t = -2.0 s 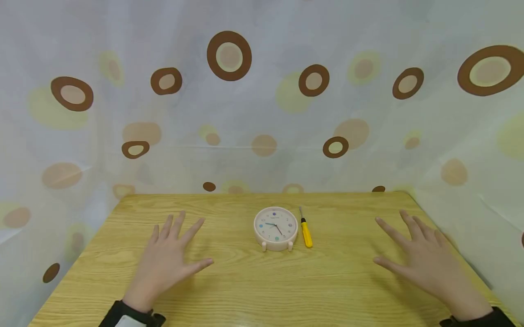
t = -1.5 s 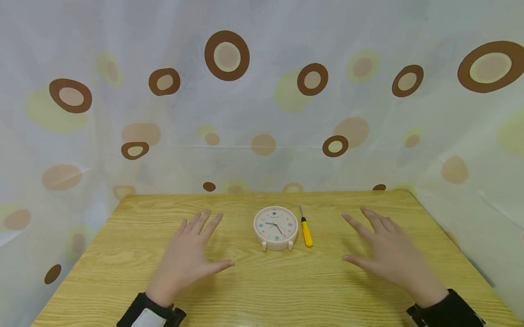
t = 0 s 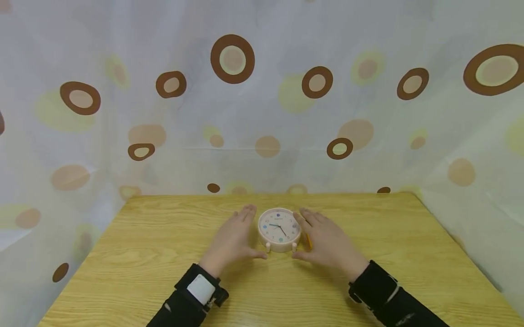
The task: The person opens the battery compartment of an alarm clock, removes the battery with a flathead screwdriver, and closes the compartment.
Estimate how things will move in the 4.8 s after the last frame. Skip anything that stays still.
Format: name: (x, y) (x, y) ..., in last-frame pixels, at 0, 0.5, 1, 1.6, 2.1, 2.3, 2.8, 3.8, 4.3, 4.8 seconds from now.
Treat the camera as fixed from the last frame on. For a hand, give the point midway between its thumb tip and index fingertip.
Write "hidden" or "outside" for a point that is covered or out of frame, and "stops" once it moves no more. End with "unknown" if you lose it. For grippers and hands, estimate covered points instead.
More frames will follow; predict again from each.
pink round alarm clock: (279, 229) (279, 229) (280, 229) (280, 229) (280, 229) (280, 229) (282, 239) (284, 259) (283, 272) (284, 282)
left hand: (268, 227) (279, 233) (277, 230) (277, 232) (277, 231) (278, 232) (279, 241) (279, 262) (278, 277) (278, 288)
right hand: (299, 231) (293, 236) (294, 233) (295, 232) (295, 232) (296, 233) (298, 243) (301, 265) (302, 278) (302, 289)

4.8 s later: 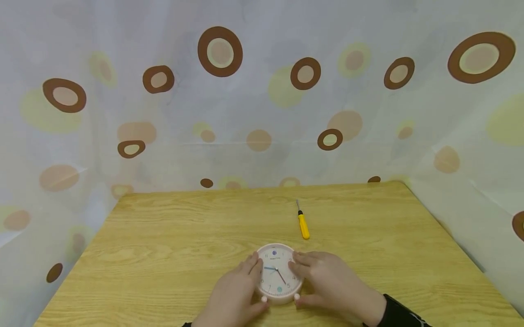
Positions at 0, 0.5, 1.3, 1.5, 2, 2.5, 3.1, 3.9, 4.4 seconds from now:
left hand: (272, 278) (270, 274) (269, 272) (269, 271) (261, 269) (260, 266) (268, 262) (273, 259) (281, 260)
right hand: (296, 278) (296, 276) (301, 266) (301, 266) (297, 270) (296, 272) (297, 274) (297, 259) (279, 273)

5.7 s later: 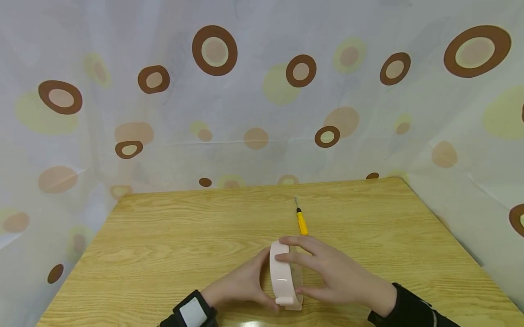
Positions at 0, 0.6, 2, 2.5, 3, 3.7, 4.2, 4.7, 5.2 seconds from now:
left hand: (287, 269) (292, 271) (279, 264) (277, 263) (278, 264) (280, 266) stops
right hand: (289, 270) (289, 270) (300, 261) (300, 261) (300, 267) (302, 270) (302, 268) (302, 265) (301, 263)

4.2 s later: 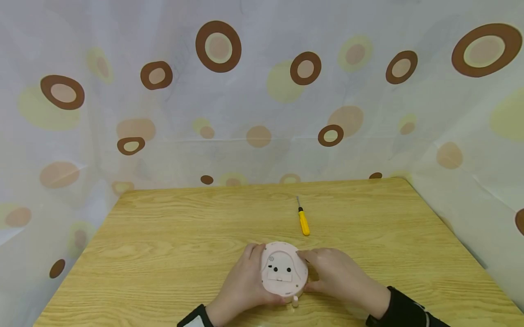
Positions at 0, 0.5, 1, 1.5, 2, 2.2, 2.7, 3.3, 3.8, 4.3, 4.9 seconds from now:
right hand: (304, 268) (304, 264) (303, 262) (297, 264) (288, 272) (287, 271) (286, 270) (295, 278) (296, 282) (298, 283) (301, 283)

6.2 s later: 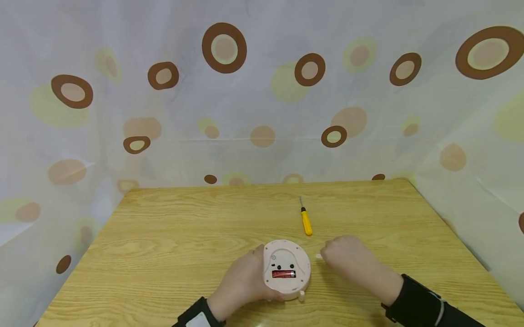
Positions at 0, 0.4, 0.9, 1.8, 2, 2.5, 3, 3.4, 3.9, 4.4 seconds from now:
small pink battery cover: (319, 256) (329, 258) (330, 259) (329, 261) (328, 262) (330, 261) (338, 263) stops
right hand: (335, 256) (340, 258) (340, 259) (340, 261) (341, 261) (340, 261) (335, 253) (333, 238) (325, 227) (316, 222)

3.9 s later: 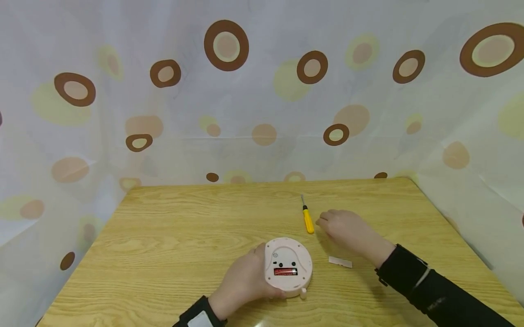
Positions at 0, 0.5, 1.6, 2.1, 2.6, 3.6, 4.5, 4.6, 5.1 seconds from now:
yellow-handled screwdriver: (307, 214) (307, 214) (311, 220) (312, 219) (308, 225) (315, 208) (318, 215) (319, 215) (323, 210)
right hand: (327, 226) (318, 220) (310, 225) (310, 225) (307, 225) (313, 207) (316, 194) (318, 193) (326, 188)

